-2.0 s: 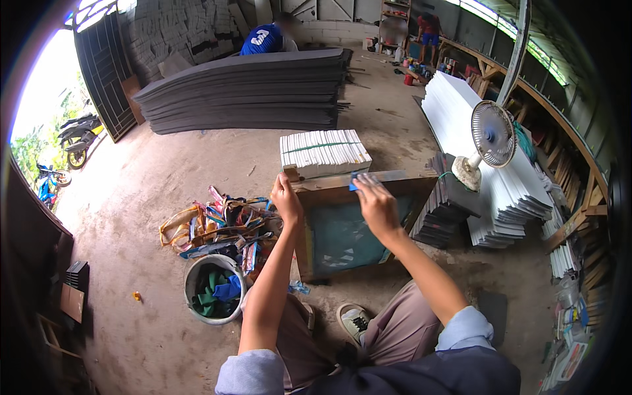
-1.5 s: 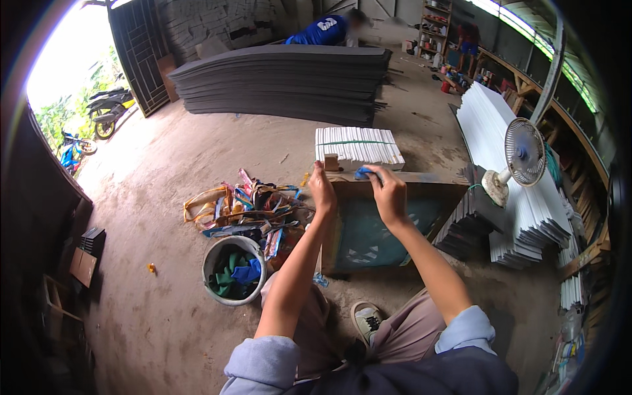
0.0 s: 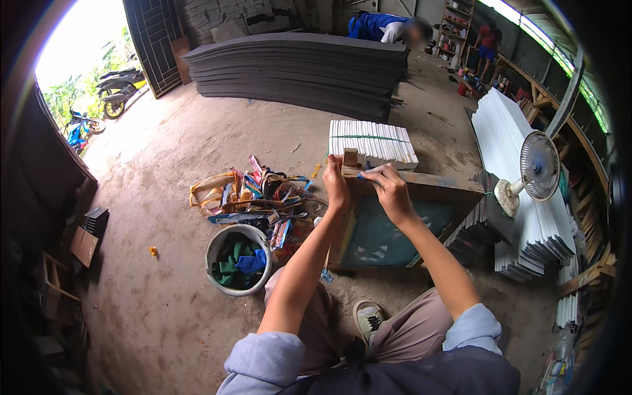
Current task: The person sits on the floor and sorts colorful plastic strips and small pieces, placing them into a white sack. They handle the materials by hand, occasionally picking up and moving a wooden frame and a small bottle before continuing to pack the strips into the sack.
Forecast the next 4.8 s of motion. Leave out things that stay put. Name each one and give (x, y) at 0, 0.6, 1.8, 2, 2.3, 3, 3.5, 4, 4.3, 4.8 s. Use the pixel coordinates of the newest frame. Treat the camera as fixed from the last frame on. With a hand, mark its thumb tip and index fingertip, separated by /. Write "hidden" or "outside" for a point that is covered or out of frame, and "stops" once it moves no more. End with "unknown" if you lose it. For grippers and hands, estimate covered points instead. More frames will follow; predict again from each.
small blue wiping rag: (364, 173) (379, 168) (426, 182) (440, 187) (486, 181) (472, 190) (475, 188) (478, 184) (455, 184) (475, 178)
left hand: (326, 155)/(349, 162) (351, 153)/(349, 158) (341, 169)/(341, 166) (339, 168)/(341, 172) (335, 165)/(339, 166) (333, 165)/(337, 165) (334, 169)/(338, 169) (334, 166)/(337, 165) stops
right hand: (372, 182)/(365, 174) (385, 175)/(382, 169) (436, 197)/(431, 188) (445, 201)/(444, 195) (485, 178)/(487, 177) (470, 195)/(473, 192) (475, 187)/(475, 182) (479, 187)/(479, 181) (466, 194)/(458, 186) (471, 180)/(471, 174)

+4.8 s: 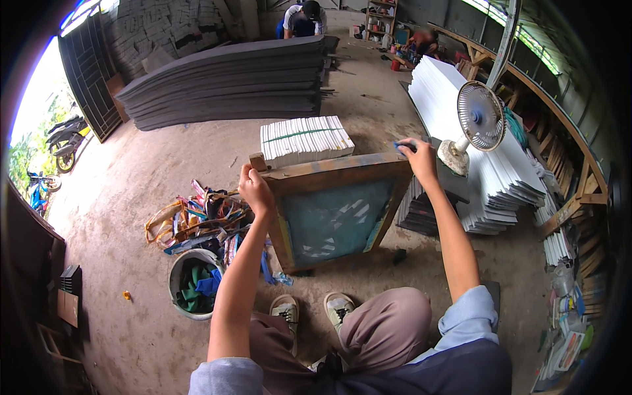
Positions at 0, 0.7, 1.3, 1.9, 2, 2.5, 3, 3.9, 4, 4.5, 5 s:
small blue wiping rag: (403, 146) (378, 148) (311, 167) (289, 161) (266, 169) (263, 170) (320, 160) (360, 154) (370, 152) (367, 194) (336, 277)
right hand: (399, 149)/(398, 143) (386, 152)/(382, 147) (320, 182)/(308, 169) (299, 167)/(288, 161) (273, 173)/(265, 168) (274, 181)/(260, 172) (329, 166)/(320, 160) (381, 164)/(367, 152) (388, 161)/(377, 150) (378, 199)/(372, 191) (375, 191)/(373, 179)

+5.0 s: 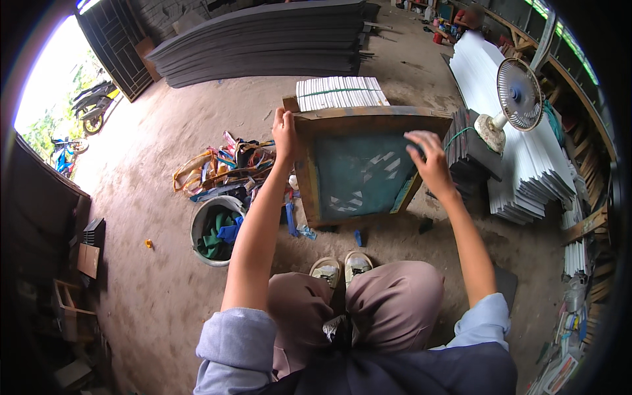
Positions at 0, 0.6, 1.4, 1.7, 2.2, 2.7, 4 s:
wooden screen printing frame: (363, 168) (349, 142) (378, 81) outside hidden hidden hidden
left hand: (287, 111)/(289, 113) (290, 90)/(293, 101) (276, 97)/(291, 100) outside unknown
right hand: (410, 148)/(410, 136) (364, 87)/(372, 86) (418, 101)/(410, 74) unknown

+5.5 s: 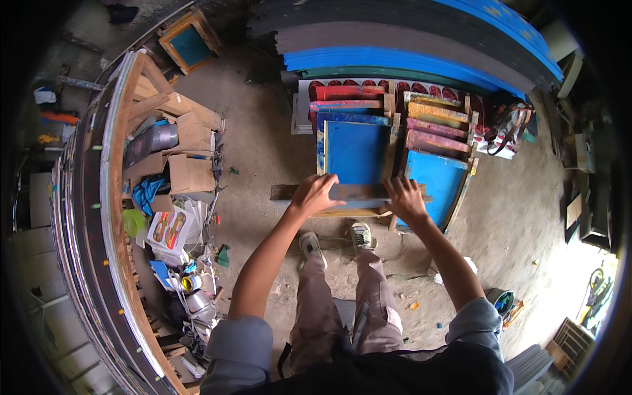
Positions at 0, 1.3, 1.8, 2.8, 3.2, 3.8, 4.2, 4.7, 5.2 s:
wooden screen printing frame: (351, 197) (352, 170) (359, 173) (359, 173) (359, 173) (359, 173) hidden hidden hidden
left hand: (345, 203)/(335, 183) (342, 140)/(348, 129) (350, 162)/(356, 140) (346, 253)/(352, 249) (362, 278)/(367, 274) (450, 305)/(452, 302) (482, 303)/(482, 302) (507, 325)/(507, 325) (482, 325)/(483, 323)
right hand: (388, 204)/(387, 180) (381, 142)/(379, 131) (380, 172)/(383, 161) (302, 348)/(303, 345) (326, 347)/(328, 344) (380, 363)/(382, 360) (402, 366)/(401, 364) (460, 363)/(460, 361) (461, 344)/(461, 342)

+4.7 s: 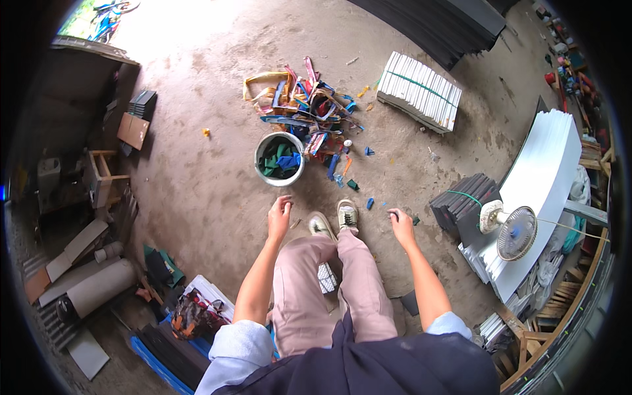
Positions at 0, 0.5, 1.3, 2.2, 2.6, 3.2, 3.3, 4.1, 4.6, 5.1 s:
small blue wiping rag: (370, 203) (370, 203) (370, 203) (370, 203) (370, 203) (370, 203) (370, 203) (370, 203) (370, 203) (360, 193)
blue utility knife: (333, 166) (333, 166) (336, 157) (339, 155) (340, 163) (400, 161) (401, 172) (387, 186) stops
small white-capped bottle: (347, 145) (347, 145) (347, 145) (347, 145) (347, 145) (347, 145) (347, 145) (372, 166) (378, 181) (377, 182)
left hand: (290, 205)/(290, 198) (326, 182)/(322, 176) (334, 166)/(332, 156) (335, 155)/(338, 152) (335, 149)/(338, 147) (337, 146)/(335, 134) (340, 149)/(338, 137) (372, 170)/(378, 161) (374, 184)/(383, 177) (368, 201)/(372, 200)
right hand: (392, 214)/(391, 211) (370, 190)/(368, 187) (350, 165)/(350, 163) (341, 160)/(341, 166) (344, 164)/(342, 159) (395, 163)/(396, 161) (398, 172)/(400, 172) (388, 192)/(396, 189) (407, 218)/(415, 216) (409, 219)/(411, 216)

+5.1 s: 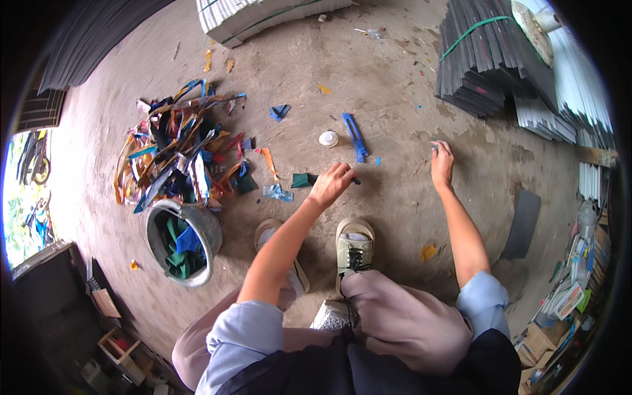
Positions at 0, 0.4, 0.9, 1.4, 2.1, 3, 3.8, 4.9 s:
small blue wiping rag: (326, 182) (304, 180) hidden hidden hidden hidden hidden hidden
dark green cloth scrap: (434, 149) (307, 187) hidden hidden hidden hidden hidden hidden
gray bucket of rags: (183, 243) (183, 243) (183, 243) (178, 239) (185, 264) (173, 285) stops
bunch of colorful plastic strips: (179, 150) (179, 150) (179, 150) (179, 150) (179, 150) (179, 150) (170, 153) (157, 173)
left hand: (350, 182)/(353, 175) (307, 187)/(309, 174) (213, 172)/(202, 161) (185, 212)/(177, 207) (189, 294)/(187, 299) (225, 176)/(194, 154) (181, 159)/(178, 147) (174, 205)/(168, 196)
right hand: (432, 151)/(431, 143) (332, 179)/(323, 173) (283, 144)/(270, 131) (223, 179)/(217, 166) (166, 224)/(165, 221) (250, 108)/(251, 103) (248, 104)/(248, 100) (124, 137)/(134, 110)

